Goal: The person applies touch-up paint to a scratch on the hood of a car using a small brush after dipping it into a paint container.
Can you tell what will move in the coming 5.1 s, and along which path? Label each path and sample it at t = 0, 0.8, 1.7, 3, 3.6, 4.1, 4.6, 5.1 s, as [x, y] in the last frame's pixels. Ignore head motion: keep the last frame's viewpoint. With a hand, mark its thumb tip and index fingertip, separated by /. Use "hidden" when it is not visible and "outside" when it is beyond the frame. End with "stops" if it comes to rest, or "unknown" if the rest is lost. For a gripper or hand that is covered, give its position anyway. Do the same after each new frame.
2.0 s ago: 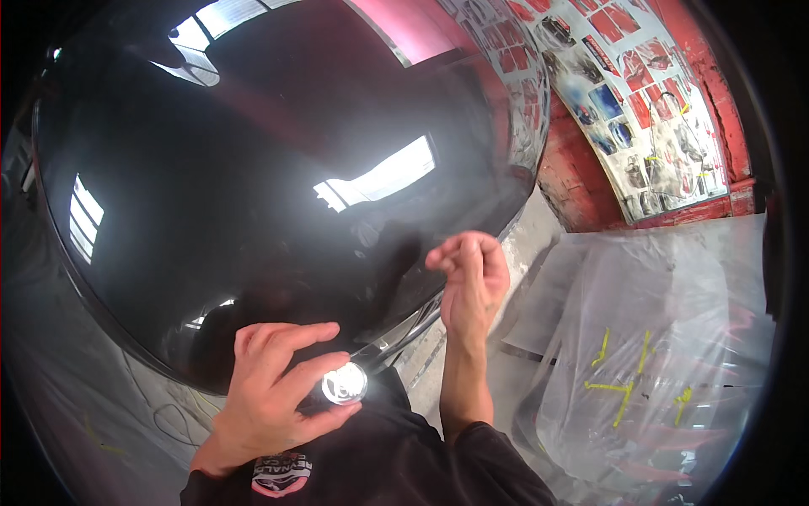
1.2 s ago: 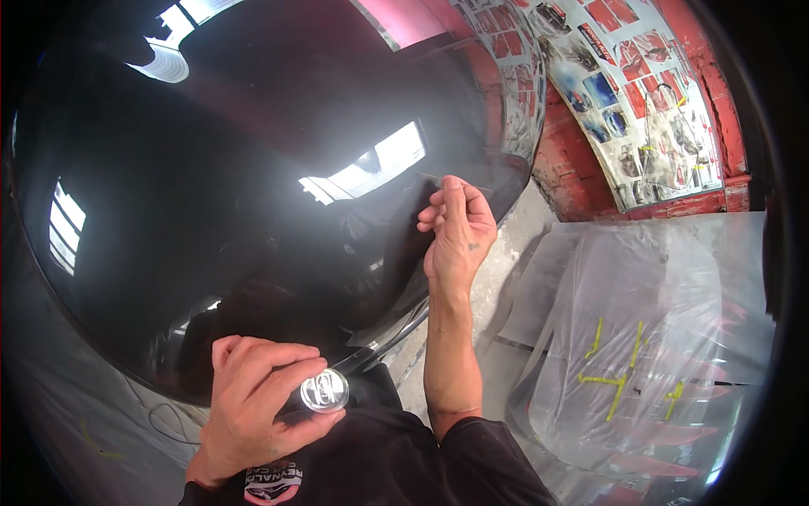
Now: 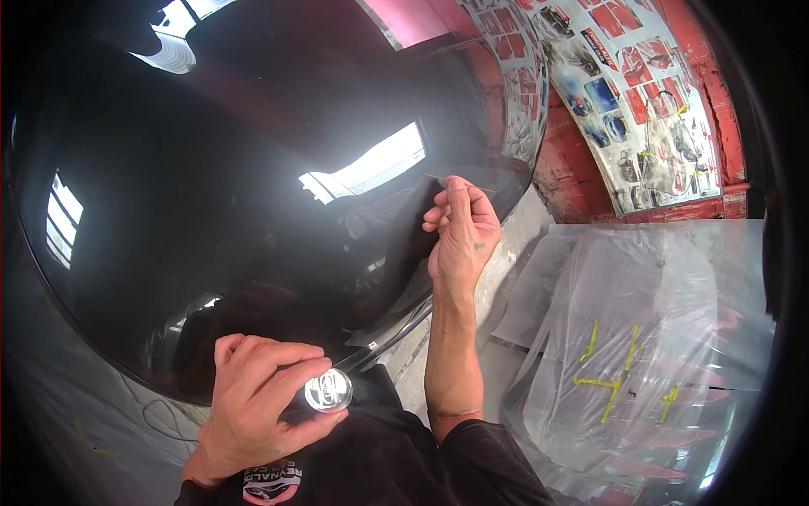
small round paint container with shiny top: [327, 390] [318, 375] [300, 382] [318, 411] [319, 415] [315, 423] [316, 441] [345, 463]
thin wooden touch-up brush: [459, 183] [385, 367] hidden [462, 202] [463, 205] [459, 210] [433, 330] [395, 454]
left hand: [334, 409]/[323, 370] [324, 397]/[306, 353] [309, 403]/[291, 365] [325, 425]/[307, 393] [328, 429]/[309, 399] [323, 435]/[304, 407] [325, 453]/[306, 431] [349, 472]/[336, 455]
right hand: [461, 179]/[448, 183] [392, 362]/[389, 356] [474, 233]/[461, 235] [464, 196]/[454, 203] [463, 200]/[455, 205] [461, 206]/[453, 211] [421, 377]/[413, 377] [392, 450]/[391, 449]

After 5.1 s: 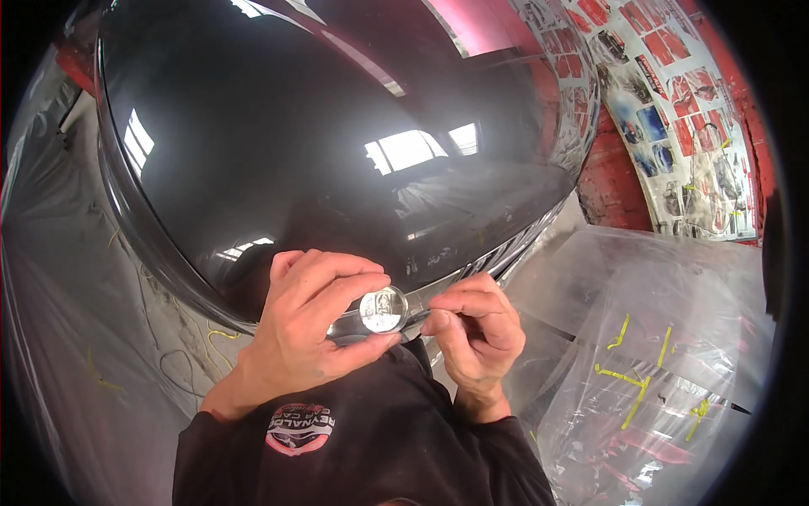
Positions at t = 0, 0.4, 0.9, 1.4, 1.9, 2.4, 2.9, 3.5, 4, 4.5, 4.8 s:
small round paint container with shiny top: [383, 310] [378, 306] [379, 293] [358, 276] [358, 270] [334, 284] [272, 316] [256, 311] [273, 311] [271, 327] [281, 333]
thin wooden touch-up brush: [440, 310] [433, 309] [437, 297] [460, 229] [485, 209] [472, 239] [446, 242] [484, 153] [508, 88] [480, 69] [535, 88]
left hand: [380, 336]/[380, 284] [380, 332]/[376, 281] [378, 320]/[373, 269] [361, 304]/[352, 254] [364, 296]/[357, 247] [343, 308]/[328, 260] [284, 338]/[260, 294] [268, 334]/[239, 293] [283, 334]/[256, 289] [283, 351]/[255, 308] [291, 359]/[265, 318]
right hand: [438, 306]/[438, 298] [421, 309]/[429, 299] [441, 290]/[439, 286] [470, 223]/[462, 229] [489, 205]/[480, 215] [480, 235]/[471, 243] [456, 238]/[446, 246] [528, 152]/[517, 153] [514, 86]/[504, 89] [482, 66]/[475, 72] [529, 82]/[522, 87]

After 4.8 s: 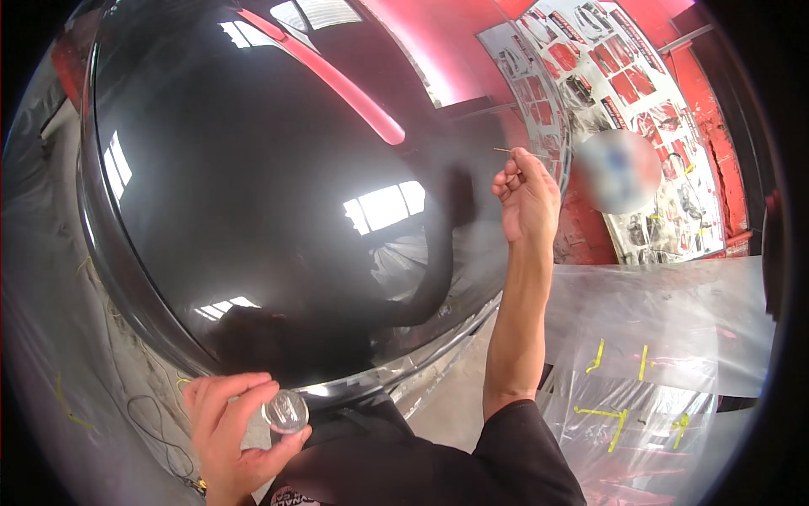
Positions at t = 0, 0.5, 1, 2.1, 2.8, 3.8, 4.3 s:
small round paint container with shiny top: [284, 411] [289, 409] [294, 391] [306, 366] [308, 372] hidden hidden
thin wooden touch-up brush: [521, 152] [514, 145] [509, 140] [490, 129] stops
left hand: [296, 434]/[269, 398] [302, 427]/[276, 388] [305, 415]/[283, 370] [315, 394]/[297, 340] [318, 398]/[299, 345] unknown
right hand: [516, 146]/[509, 151] [514, 142]/[509, 147] [509, 136]/[504, 142] [490, 124]/[487, 136] stops

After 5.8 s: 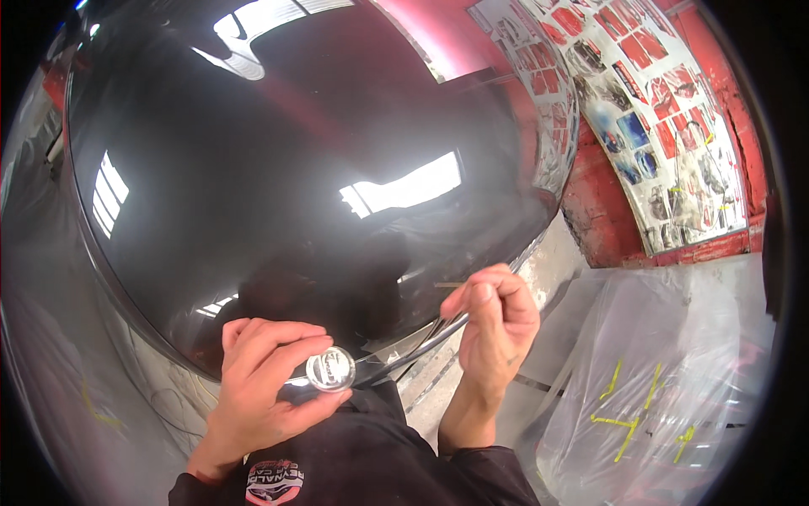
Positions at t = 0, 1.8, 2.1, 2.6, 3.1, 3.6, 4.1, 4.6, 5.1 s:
small round paint container with shiny top: [330, 369] [309, 340] [308, 341] [308, 342] [308, 343] [329, 330] [370, 297] [346, 312] [305, 329]
thin wooden touch-up brush: [470, 285] [464, 95] [464, 96] [464, 95] [475, 97] [464, 251] [419, 305] [405, 329] [369, 359]
left hand: [335, 388]/[324, 347] [311, 366]/[297, 315] [311, 368]/[296, 317] [311, 368]/[296, 318] [310, 370]/[296, 318] [333, 358]/[323, 306] [368, 323]/[366, 272] [345, 339]/[338, 290] [312, 351]/[299, 308]
right hand: [478, 279]/[472, 277] [464, 91]/[462, 97] [465, 91]/[464, 101] [464, 92]/[463, 101] [480, 94]/[475, 99] [476, 244]/[468, 245] [411, 308]/[422, 293] [388, 327]/[397, 317] [356, 357]/[360, 350]

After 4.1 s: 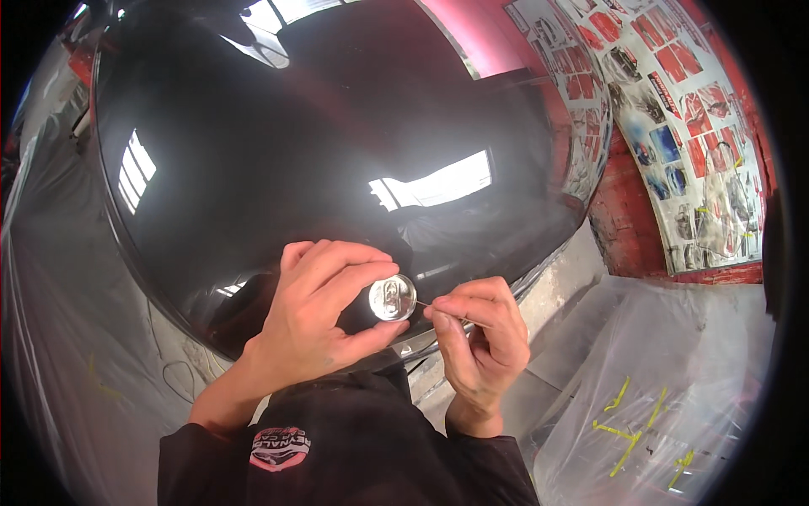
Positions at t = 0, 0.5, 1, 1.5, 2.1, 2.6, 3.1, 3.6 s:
small round paint container with shiny top: [392, 297] [367, 311] [326, 325] [300, 324] [302, 291] [298, 291] [291, 291] [283, 311]
thin wooden touch-up brush: [439, 310] [423, 333] [385, 358] [517, 237] [350, 290] [354, 290] [426, 145] [468, 64]
left hand: [387, 322]/[390, 273] [363, 336]/[361, 290] [330, 345]/[321, 305] [308, 343]/[289, 299] [305, 315]/[287, 266] [302, 316]/[283, 267] [296, 316]/[279, 270] [287, 334]/[269, 287]
right hand: [431, 311]/[443, 299] [407, 328]/[416, 320] [373, 355]/[377, 349] [501, 246]/[490, 245] [348, 291]/[338, 282] [352, 295]/[345, 285] [456, 140]/[449, 146] [471, 57]/[468, 67]

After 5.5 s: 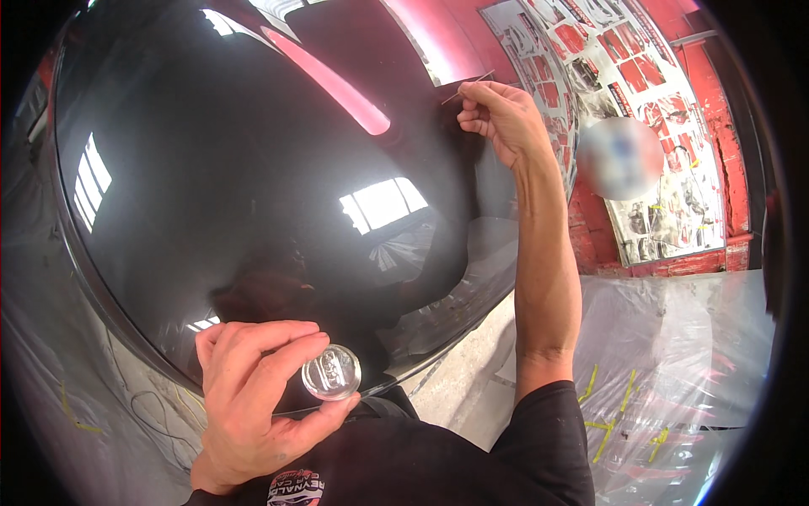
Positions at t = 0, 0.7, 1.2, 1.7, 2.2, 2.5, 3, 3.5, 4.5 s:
thin wooden touch-up brush: [466, 87] [466, 88] [466, 88] [461, 88] [462, 88] [461, 89] [463, 88] [478, 71] [467, 72]
right hand: [465, 82]/[463, 93] [466, 83]/[463, 93] [466, 82]/[463, 91] [460, 83]/[459, 93] [463, 83]/[461, 91] [461, 83]/[459, 93] [464, 81]/[462, 92] [480, 66]/[476, 73] [467, 67]/[464, 75]

